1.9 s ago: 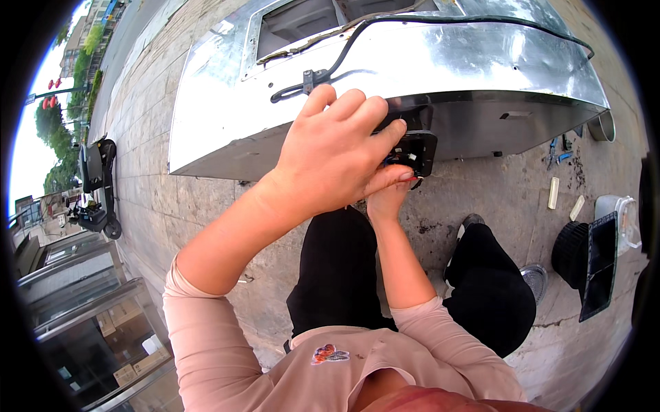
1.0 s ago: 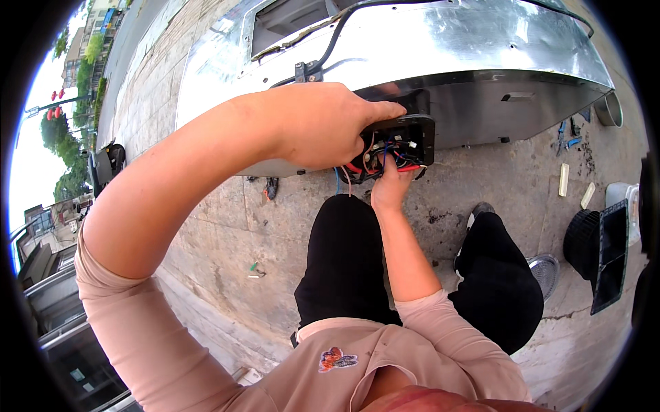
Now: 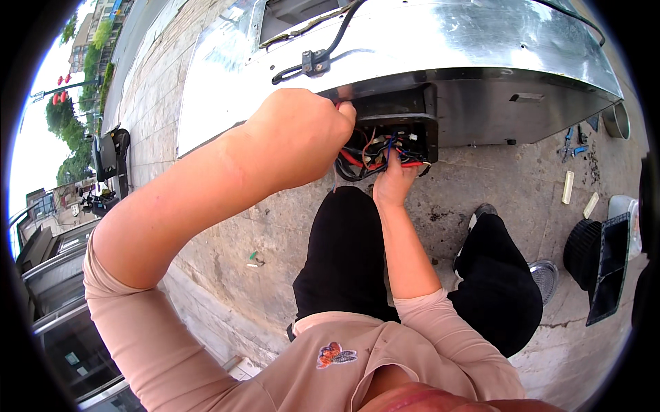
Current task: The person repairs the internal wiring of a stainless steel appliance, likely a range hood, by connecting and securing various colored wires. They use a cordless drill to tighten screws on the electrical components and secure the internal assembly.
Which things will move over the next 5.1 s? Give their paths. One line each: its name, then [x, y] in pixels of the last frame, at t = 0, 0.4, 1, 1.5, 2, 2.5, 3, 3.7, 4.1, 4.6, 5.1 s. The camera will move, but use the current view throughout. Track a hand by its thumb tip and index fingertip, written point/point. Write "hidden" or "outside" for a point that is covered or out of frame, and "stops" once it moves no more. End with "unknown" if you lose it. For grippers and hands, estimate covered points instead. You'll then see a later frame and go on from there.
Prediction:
black plastic junction box with colored wires: [386, 144] [385, 141] [383, 136] [376, 130] [362, 130] [360, 126] [392, 125] [400, 116] [385, 118] stops
left hand: [325, 137]/[338, 105] [320, 134]/[333, 109] [300, 95]/[305, 42] [319, 76]/[307, 33] [314, 75]/[309, 30] [313, 73]/[309, 30] [325, 78]/[304, 32] [314, 72]/[293, 30] [317, 149]/[322, 136] [325, 140]/[329, 126] [335, 147]/[341, 137]
right hand: [391, 146]/[400, 136] [391, 147]/[401, 133] [396, 143]/[402, 132] [387, 138]/[391, 128] [375, 134]/[383, 121] [369, 134]/[373, 123] [374, 144]/[374, 128] [383, 129]/[370, 129] [380, 119]/[369, 121] [397, 122]/[387, 121] [396, 115]/[384, 119]

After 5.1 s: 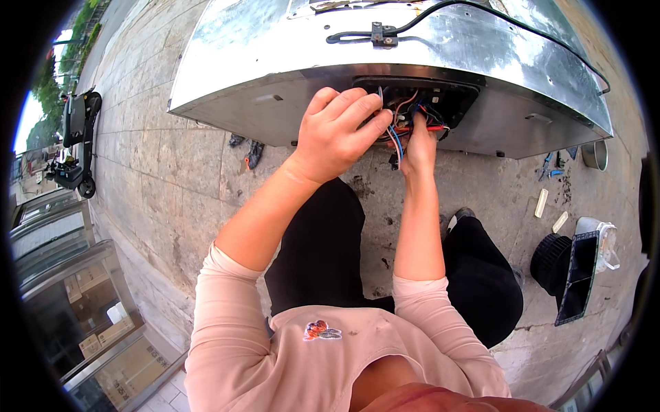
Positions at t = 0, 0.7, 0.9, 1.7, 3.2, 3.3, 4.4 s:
left hand: [373, 123]/[386, 114] [375, 123]/[378, 114] [369, 121]/[371, 111] [387, 134]/[382, 129] [368, 125]/[367, 106] [372, 128]/[372, 109] [328, 139]/[336, 126]
right hand: [417, 108]/[403, 110] [436, 132]/[430, 140] [458, 130]/[464, 131] [450, 82]/[480, 90] [462, 94]/[481, 97] [462, 94]/[482, 97] [547, 177]/[561, 161]

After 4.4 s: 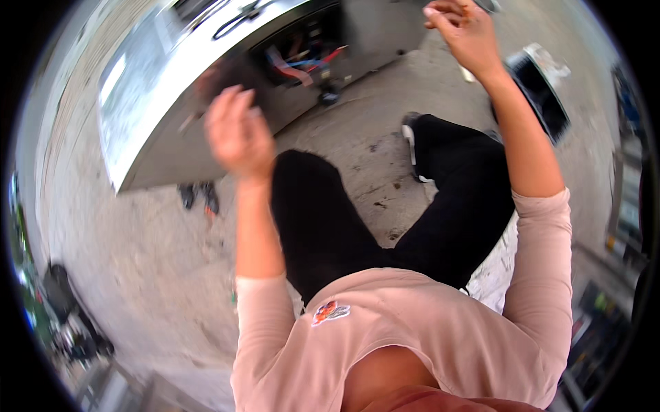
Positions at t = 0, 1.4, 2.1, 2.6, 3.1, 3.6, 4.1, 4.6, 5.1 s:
left hand: [250, 109]/[249, 92] [196, 270]/[189, 264] [263, 281]/[256, 273] [341, 23]/outside [414, 4]/outside outside outside outside outside
right hand: [428, 13]/outside [531, 69]/[531, 54] [438, 83]/[432, 67] [558, 121]/[564, 112] [488, 158]/[495, 150] [459, 77]/[460, 69] [435, 36]/[436, 27] [477, 42]/[473, 37] [490, 101]/[487, 95]

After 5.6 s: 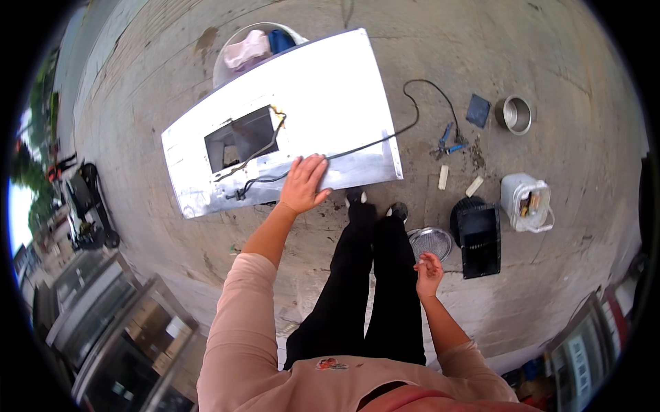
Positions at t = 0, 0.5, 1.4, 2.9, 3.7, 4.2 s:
teal and black cordless drill: hidden hidden hidden [241, 93] [241, 93] [252, 103]
left hand: [328, 189]/[325, 161] [334, 193]/[330, 162] [334, 178]/[333, 155] [360, 113]/[340, 128] [217, 52]/[217, 61] [251, 82]/[246, 91]
right hand: [421, 261]/[424, 253] [446, 226]/[448, 217] [526, 129]/[500, 116] outside [243, 12]/[240, 16] [225, 17]/[227, 20]

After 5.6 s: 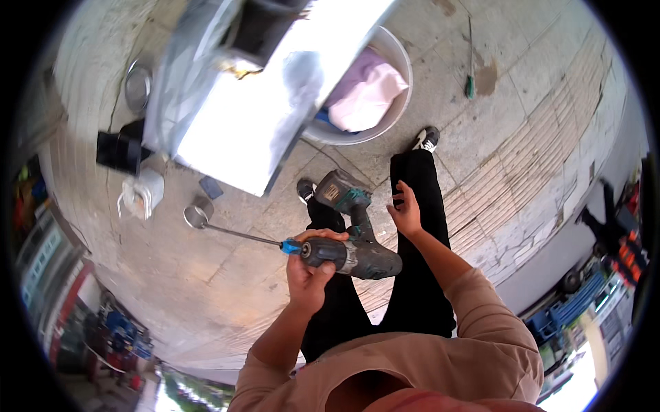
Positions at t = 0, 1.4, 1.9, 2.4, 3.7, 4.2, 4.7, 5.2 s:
teal and black cordless drill: [353, 239] [154, 284] [112, 250] [134, 173] [132, 156] [133, 147] [140, 156] [140, 170]
blue-handled pliers: hidden [194, 146] [194, 146] [194, 146] [180, 146] [157, 124] hidden hidden
small bottle with orange label: hidden [136, 197] [136, 197] [134, 195] [213, 141] [198, 122] [179, 87] [164, 55]
left hand: [334, 262]/[323, 233] [172, 273]/[180, 262] [152, 261]/[153, 256] [137, 197]/[132, 203] [203, 152]/[196, 145] [180, 131]/[179, 128] [158, 117]/[157, 115] [184, 176]/[184, 174]
right hand: [390, 208]/[402, 182] [189, 289]/[184, 276] [130, 241]/[134, 236] [148, 165]/[150, 165] [151, 157]/[153, 158] [151, 150]/[153, 151] [158, 151]/[163, 152] [157, 162]/[162, 164]

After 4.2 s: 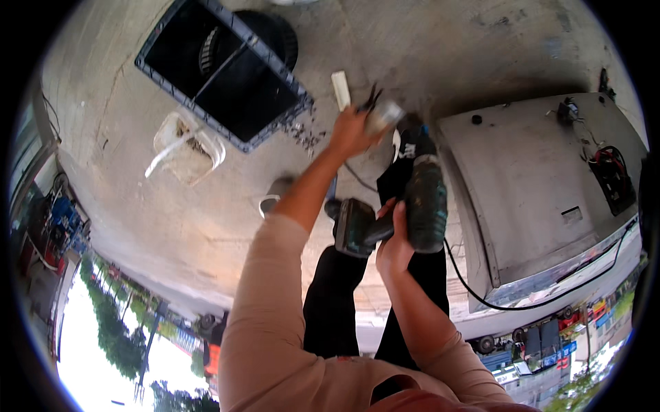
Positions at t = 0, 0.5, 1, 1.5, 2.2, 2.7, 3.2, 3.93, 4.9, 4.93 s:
teal and black cordless drill: [408, 211] [402, 215] [384, 225] [377, 227] [373, 222] [372, 222] [374, 221] [371, 220] [549, 352] [557, 362]
small bottle with orange label: [386, 115] [403, 50] outside stops
left hand: [384, 135]/[371, 115] [387, 98]/[374, 83] [300, 157]/[298, 153] [301, 132]/[296, 127] [300, 127]/[296, 124] [257, 161]/[265, 150] [291, 130]/[286, 131] [300, 122]/[296, 124] [244, 316]/[249, 310] [237, 315]/[243, 310]
right hand: [399, 202]/[397, 203] [402, 205]/[397, 202] [380, 213]/[377, 211] [372, 217]/[370, 214] [369, 213]/[366, 212] [367, 212]/[366, 211] [367, 213]/[366, 212] [364, 211]/[364, 210] [496, 402]/[504, 382] [509, 405]/[520, 386]

